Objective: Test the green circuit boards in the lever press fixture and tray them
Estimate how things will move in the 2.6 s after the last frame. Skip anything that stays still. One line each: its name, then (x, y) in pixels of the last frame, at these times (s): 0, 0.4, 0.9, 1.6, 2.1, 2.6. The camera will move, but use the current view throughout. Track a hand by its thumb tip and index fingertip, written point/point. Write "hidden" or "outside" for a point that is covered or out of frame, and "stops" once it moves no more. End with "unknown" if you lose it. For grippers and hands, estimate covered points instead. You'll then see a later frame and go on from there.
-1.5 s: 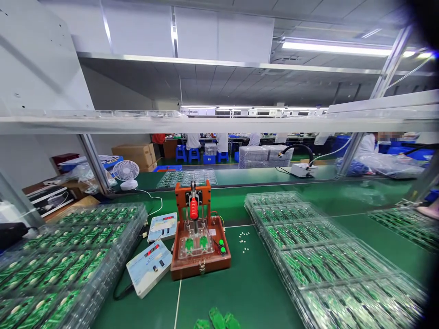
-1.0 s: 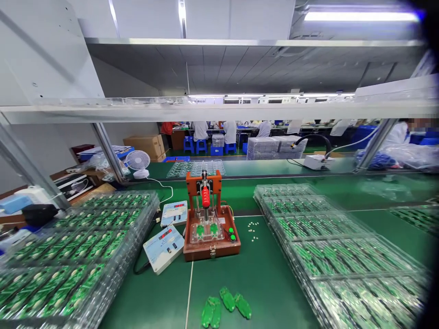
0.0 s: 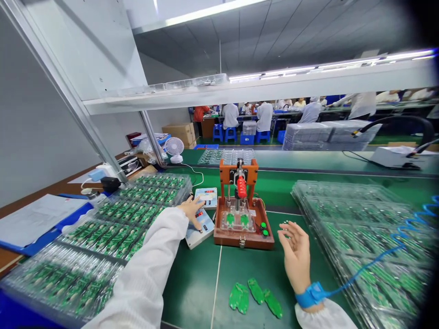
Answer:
red-handled press lever: (241, 187) (241, 187) (241, 187) (241, 187) (241, 187) (248, 159)
left hand: (201, 234)/(205, 202) (202, 236)/(207, 203) (203, 234)/(205, 203) (225, 225)/(215, 241) (227, 231)/(218, 248) (214, 220)/(206, 235)
right hand: (282, 233)/(289, 225) (280, 233)/(286, 225) (277, 234)/(282, 226) (276, 234)/(278, 228) (248, 200)/(246, 179) (246, 161)/(239, 160)

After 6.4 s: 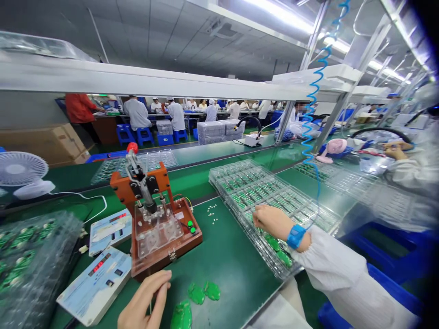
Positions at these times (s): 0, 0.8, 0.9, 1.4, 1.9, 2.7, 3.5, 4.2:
red-handled press lever: (132, 149) (132, 149) (132, 149) (132, 149) (132, 149) (132, 149) (120, 171) (143, 204)
green oval circuit board: (178, 318) (178, 318) (176, 326) (177, 324) (151, 242) stops
green oval circuit board: (197, 294) (197, 294) (197, 295) (196, 296) (171, 232) stops
left hand: (164, 288)/(169, 279) (165, 319)/(171, 314) outside/(176, 324) outside/(181, 320) (153, 244)/(152, 238) (152, 263)/(156, 246) (184, 278)/(186, 260) (178, 273)/(185, 268)
right hand: (256, 220)/(256, 225) (209, 268)/(203, 264) (205, 298)/(196, 287) (200, 310)/(186, 297) (172, 239)/(169, 230) (181, 209)/(177, 209) (117, 167)/(106, 155) (157, 214)/(129, 211)

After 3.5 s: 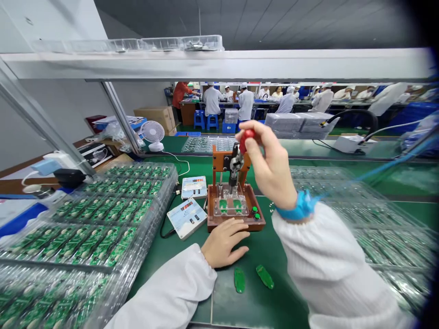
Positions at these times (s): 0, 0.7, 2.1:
red-handled press lever: (247, 140) (241, 173) (243, 173)
left hand: (248, 248)/(250, 236) (244, 241)/(250, 241) (189, 224)/(192, 193)
right hand: (248, 135)/(239, 125) (247, 186)/(237, 174) (247, 186)/(238, 172)

